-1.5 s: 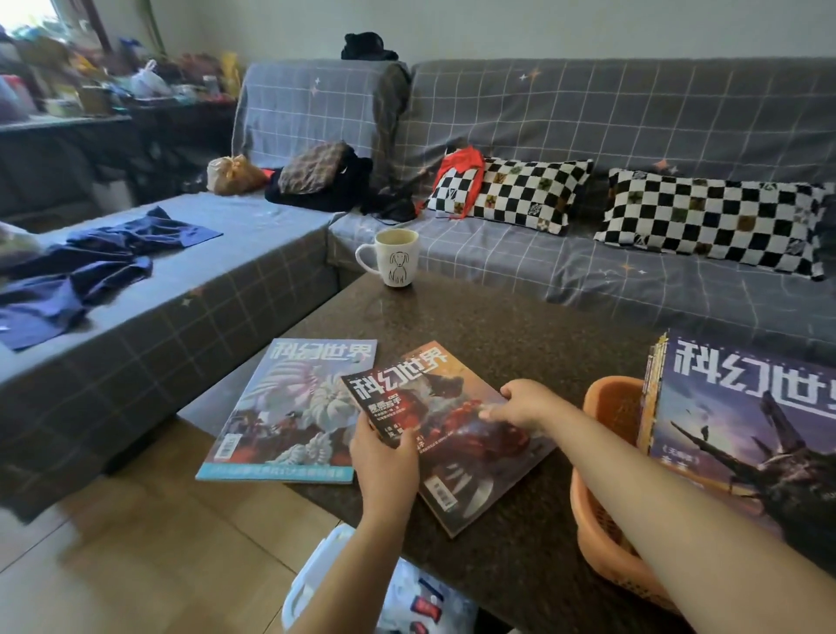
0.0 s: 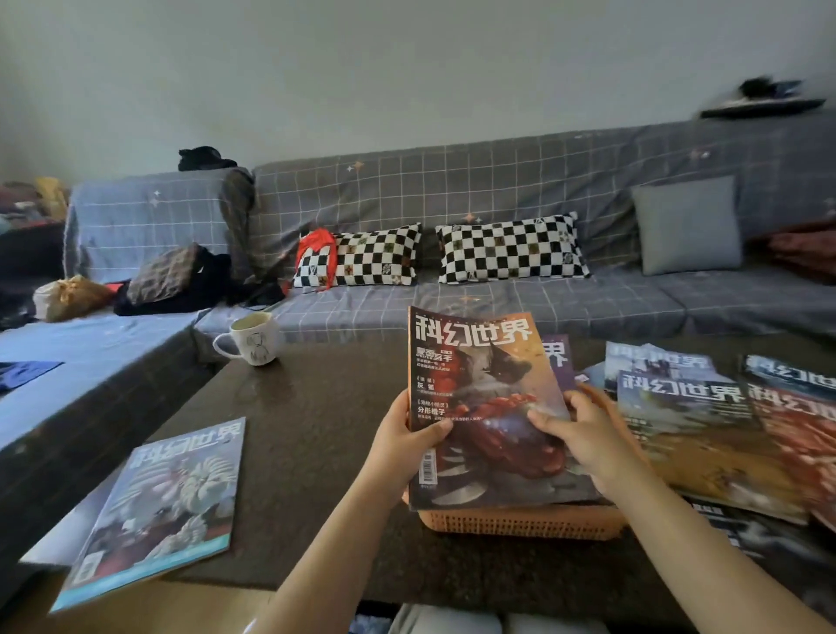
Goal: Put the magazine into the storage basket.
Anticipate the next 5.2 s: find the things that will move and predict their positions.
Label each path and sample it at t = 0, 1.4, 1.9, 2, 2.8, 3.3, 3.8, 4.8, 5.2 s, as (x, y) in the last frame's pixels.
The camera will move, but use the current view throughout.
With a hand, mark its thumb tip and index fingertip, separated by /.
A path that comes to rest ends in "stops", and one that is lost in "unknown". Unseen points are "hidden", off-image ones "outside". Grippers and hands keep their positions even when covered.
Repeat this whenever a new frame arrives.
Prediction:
magazine with brown and red cover: (490, 405) (513, 421) (514, 411) (514, 411) (514, 411) (514, 411) (514, 411) (514, 411) hidden
magazine with white shell cover: (163, 503) (163, 503) (163, 503) (163, 503) (167, 498) (189, 521) (208, 459) (514, 388) (514, 408)
left hand: (450, 420)/(437, 391) (470, 420)/(468, 412) (424, 411)/(414, 385) (387, 418)/(376, 392) (121, 555)/(125, 559) (148, 571)/(130, 589) (135, 528)/(129, 524) (459, 416)/(457, 405) (462, 433)/(448, 400)
right hand: (524, 408)/(536, 396) (549, 441)/(564, 427) (488, 409)/(502, 377) (440, 410)/(443, 382) (210, 534)/(224, 508) (254, 524)/(272, 501) (260, 487)/(265, 473) (545, 415)/(557, 390) (557, 441)/(571, 396)

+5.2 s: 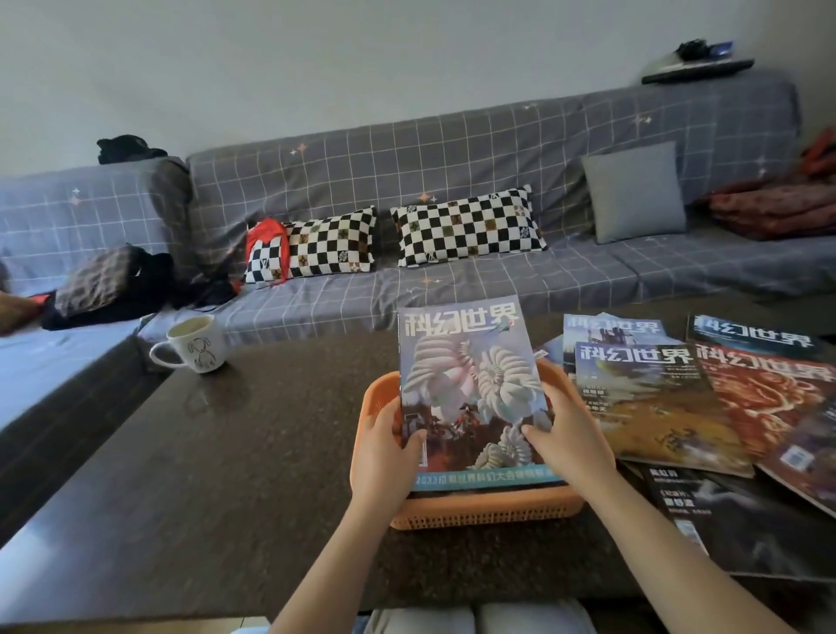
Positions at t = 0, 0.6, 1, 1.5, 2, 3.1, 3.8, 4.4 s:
magazine with white shell cover: (473, 392) (477, 401) (463, 402) (414, 398) (416, 397) (416, 397) (416, 397) hidden
magazine with yellow desert cover: (653, 403) (653, 403) (653, 403) (653, 403) (653, 403) (654, 391) (469, 353) (417, 388)
left hand: (421, 424)/(406, 391) (434, 424)/(414, 399) (417, 427)/(403, 404) (370, 423)/(358, 404) (465, 394)/(471, 363) (593, 401)/(589, 394) (405, 393)/(400, 387) (356, 424)/(346, 405)
right hand: (518, 422)/(529, 374) (505, 418)/(513, 412) (493, 426)/(509, 408) (444, 423)/(464, 404) (515, 383)/(525, 361) (703, 432)/(716, 423) (522, 382)/(534, 366) (461, 415)/(475, 384)

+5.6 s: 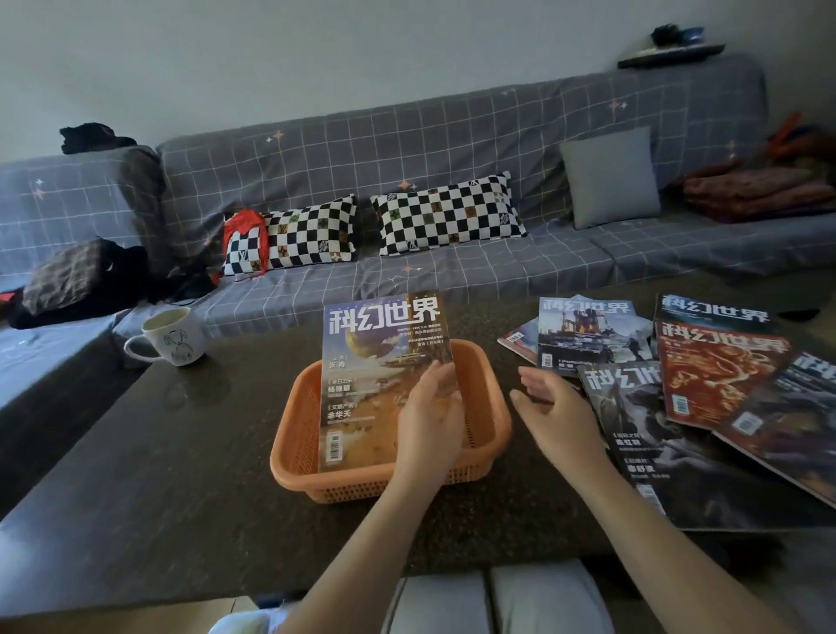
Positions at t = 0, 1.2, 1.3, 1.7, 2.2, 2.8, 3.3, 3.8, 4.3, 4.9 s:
magazine with dark gray figure cover: (666, 444) (643, 414) (624, 410) (504, 374) (380, 374) (389, 382) (392, 380) (380, 381) stops
magazine with armored robot cover: (790, 425) (790, 425) (790, 425) (790, 425) (790, 425) (790, 425) (790, 425) (790, 425) (790, 425) outside
left hand: (456, 389)/(452, 356) (603, 410)/(592, 394) (578, 398)/(571, 387) (452, 364)/(444, 352) (321, 376)/(320, 362) (325, 391)/(323, 375) (342, 395)/(332, 372) (449, 385)/(442, 349) (662, 406)/(664, 390) (750, 414)/(731, 412)
right hand: (511, 389)/(517, 363) (656, 445)/(675, 427) (636, 439)/(656, 421) (531, 402)/(567, 359) (410, 382)/(442, 333) (419, 383)/(444, 349) (418, 385)/(445, 348) (484, 384)/(499, 353) (712, 420)/(723, 401) (818, 466)/outside

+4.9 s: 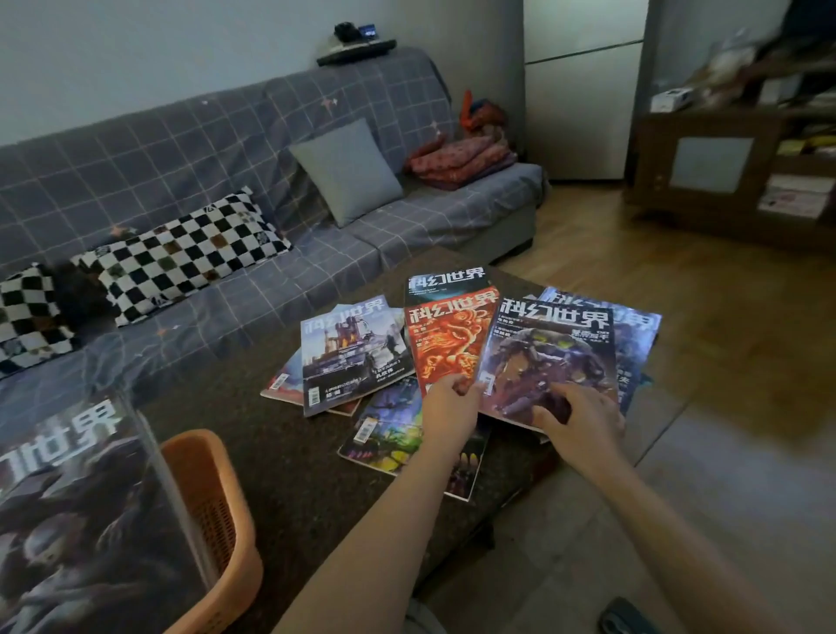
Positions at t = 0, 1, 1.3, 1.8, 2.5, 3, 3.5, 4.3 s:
magazine with armored robot cover: (551, 362) (189, 460) (24, 541) outside (43, 574) (19, 580) stops
magazine with red lion dance cover: (451, 336) (451, 336) (451, 336) (451, 336) (451, 336) (451, 336) (451, 336) (467, 345)
left hand: (482, 378)/(472, 379) (135, 521)/(131, 526) outside outside outside outside (289, 473)/(286, 435) (433, 389)/(431, 395)
right hand: (535, 401)/(550, 383) (278, 459)/(323, 394) (145, 520)/(208, 422) (120, 564)/(137, 467) (125, 563)/(158, 494) (134, 551)/(183, 465) (349, 451)/(355, 425) (505, 386)/(525, 369)

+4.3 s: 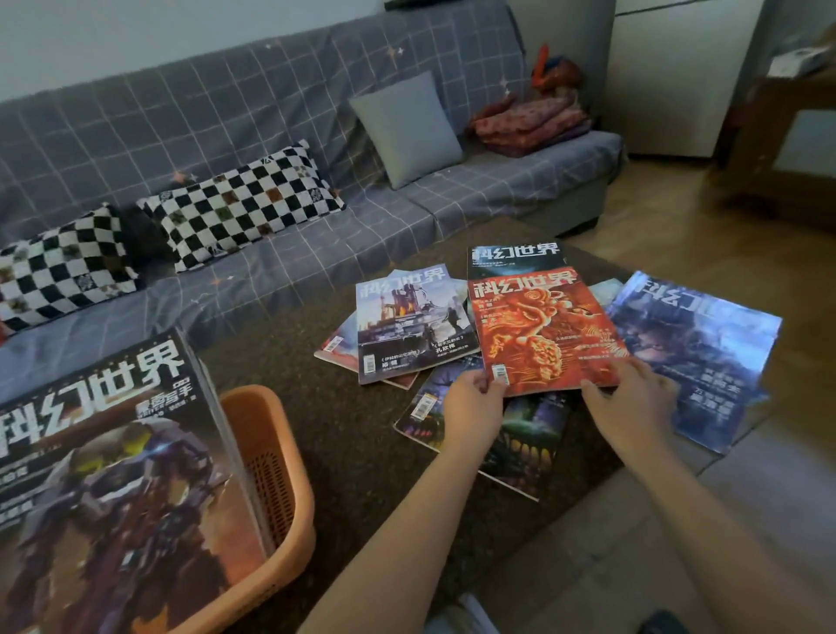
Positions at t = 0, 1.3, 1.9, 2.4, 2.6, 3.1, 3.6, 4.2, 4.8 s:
magazine with red lion dance cover: (545, 329) (190, 418) (110, 490) (121, 500) (124, 498) (96, 510) stops
magazine with rocket tower cover: (413, 322) (413, 322) (413, 322) (413, 322) (413, 322) (413, 322) (413, 322) (409, 318) (425, 343)
left hand: (502, 373)/(498, 379) (52, 584)/(61, 587) outside (2, 620)/outside (30, 605)/outside (48, 589)/outside (290, 420)/(283, 379) (378, 360)/(369, 355) (382, 385)/(372, 380)
right hand: (584, 380)/(607, 363) (275, 454)/(298, 408) (189, 519)/(211, 453) (197, 500)/(226, 444) (201, 507)/(219, 457) (205, 504)/(238, 433) (375, 404)/(374, 378) (452, 348)/(469, 331) (487, 366)/(483, 366)

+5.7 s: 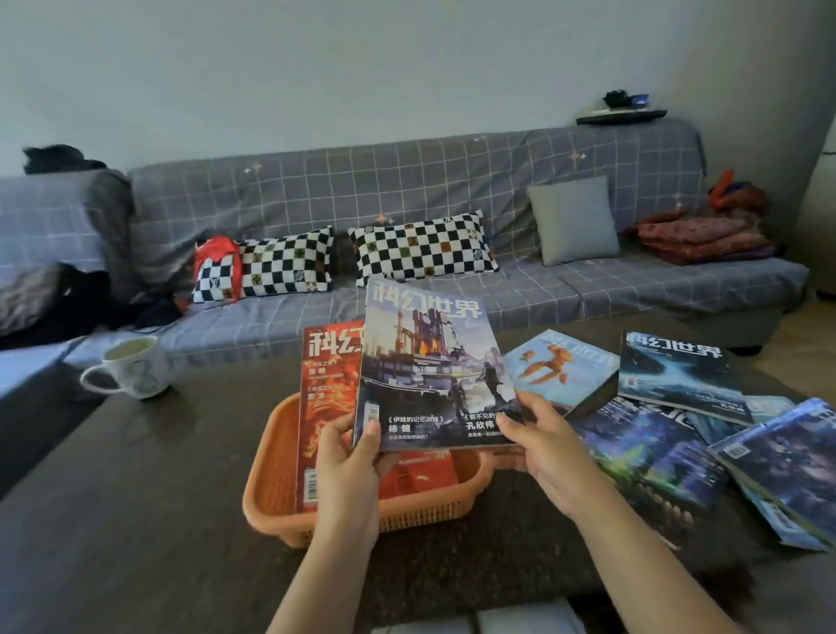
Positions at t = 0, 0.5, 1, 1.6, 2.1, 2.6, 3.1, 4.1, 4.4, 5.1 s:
magazine with rocket tower cover: (431, 366) (378, 401) (382, 407) (368, 402) (368, 402) (368, 402) (368, 402) (368, 402) (368, 402) hidden
magazine with purple battle cover: (788, 464) (788, 464) (788, 464) (788, 464) (788, 464) (788, 464) outside (657, 416) (502, 384) (370, 401)
left hand: (369, 419)/(365, 415) (320, 462)/(308, 444) (315, 460)/(318, 436) (358, 462)/(317, 423) (552, 435)/(554, 407) (720, 461)/(716, 449) (751, 452)/(725, 433) (539, 420)/(544, 409) (411, 413)/(417, 402) (316, 451)/(301, 436)
right hand: (490, 415)/(497, 390) (428, 444)/(441, 407) (426, 446)/(439, 423) (433, 452)/(453, 407) (613, 435)/(611, 417) (830, 501)/(824, 489) outside (688, 471)/(710, 441) (549, 426)/(576, 391) (430, 433)/(449, 377)

